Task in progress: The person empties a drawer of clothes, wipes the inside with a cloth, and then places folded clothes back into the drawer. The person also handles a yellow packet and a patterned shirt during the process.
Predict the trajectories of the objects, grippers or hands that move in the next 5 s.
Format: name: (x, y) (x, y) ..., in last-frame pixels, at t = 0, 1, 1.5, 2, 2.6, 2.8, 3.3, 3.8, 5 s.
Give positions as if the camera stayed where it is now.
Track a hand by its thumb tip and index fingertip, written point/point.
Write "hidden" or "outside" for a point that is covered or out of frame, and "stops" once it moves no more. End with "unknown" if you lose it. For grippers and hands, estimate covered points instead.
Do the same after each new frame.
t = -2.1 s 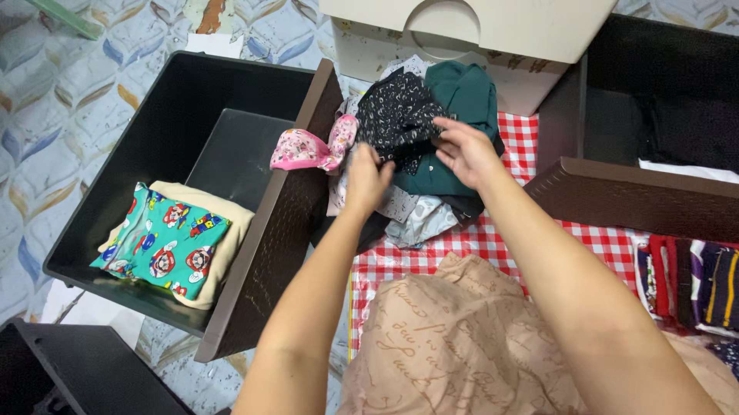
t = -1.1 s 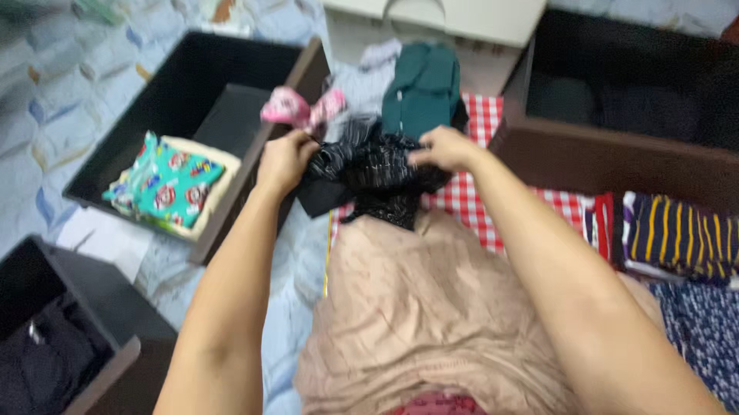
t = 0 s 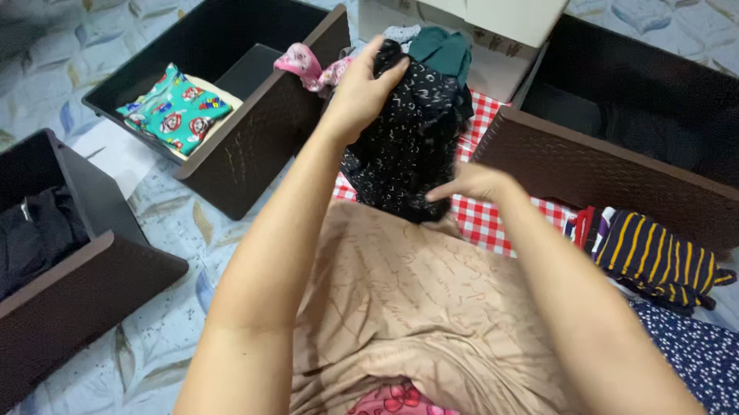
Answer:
black patterned shirt: (404, 138) (411, 94) (434, 116) (445, 114) (434, 189) (428, 190) (448, 194) (467, 203) (464, 207)
left hand: (407, 68)/(403, 51) (342, 31)/(333, 29) (444, 36)/(453, 49) outside (364, 107)/(391, 126) (375, 103)/(402, 122) (354, 103)/(378, 110) (367, 192)/(360, 188) (355, 170)/(358, 167)
right hand: (431, 189)/(422, 171) (486, 74)/(490, 73) (520, 145)/(521, 136) (462, 191)/(441, 198) (586, 219)/(564, 214) (552, 239)/(558, 235) (619, 195)/(618, 176) (567, 261)/(587, 245) (580, 247)/(585, 243)

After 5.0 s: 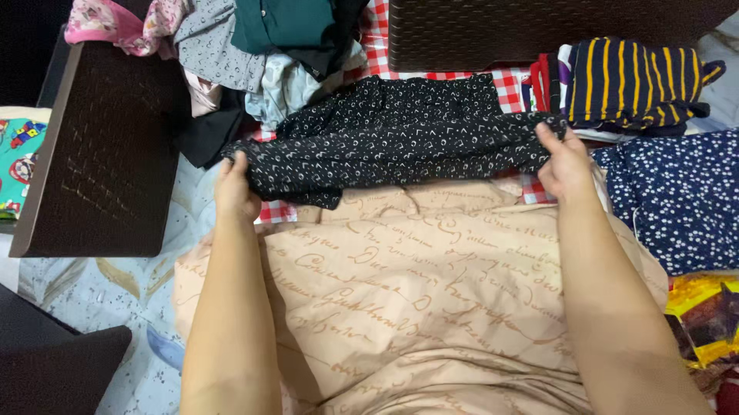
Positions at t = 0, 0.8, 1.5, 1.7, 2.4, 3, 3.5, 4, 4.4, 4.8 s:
black patterned shirt: (393, 141) (400, 146) (418, 120) (401, 125) (392, 177) (381, 172) (377, 156) (369, 138) (372, 152) (368, 144)
left hand: (242, 153)/(245, 146) (267, 174)/(267, 176) (149, 122)/(103, 96) (95, 107)/(40, 90) (166, 168)/(163, 157) (224, 152)/(212, 143) (289, 195)/(268, 204) (274, 161)/(281, 164) (289, 189)/(256, 172) (274, 176)/(272, 148)
right hand: (539, 130)/(543, 122) (528, 162)/(527, 149) (702, 82)/(728, 39) outside (585, 145)/(587, 106) (527, 125)/(524, 109) (481, 169)/(500, 172) (501, 144)/(512, 134) (499, 151)/(496, 143) (494, 174)/(496, 163)

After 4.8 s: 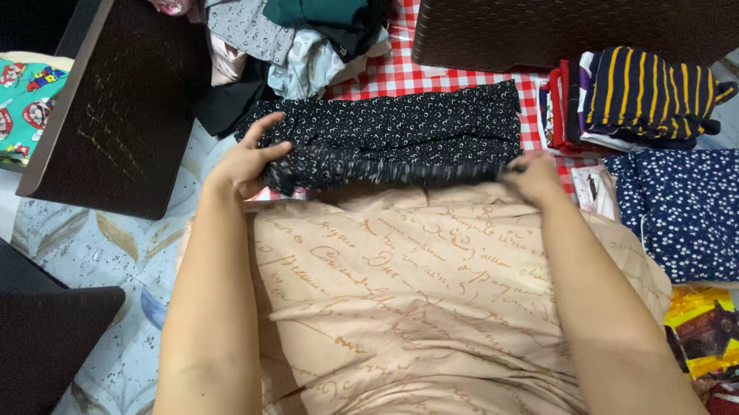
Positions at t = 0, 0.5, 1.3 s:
black patterned shirt: (387, 136) (385, 158) (393, 142)
left hand: (291, 155)/(292, 128) (287, 190)/(295, 188) (295, 183)/(293, 169)
right hand: (507, 181)/(511, 171) (512, 204)/(508, 194) (528, 165)/(535, 154)

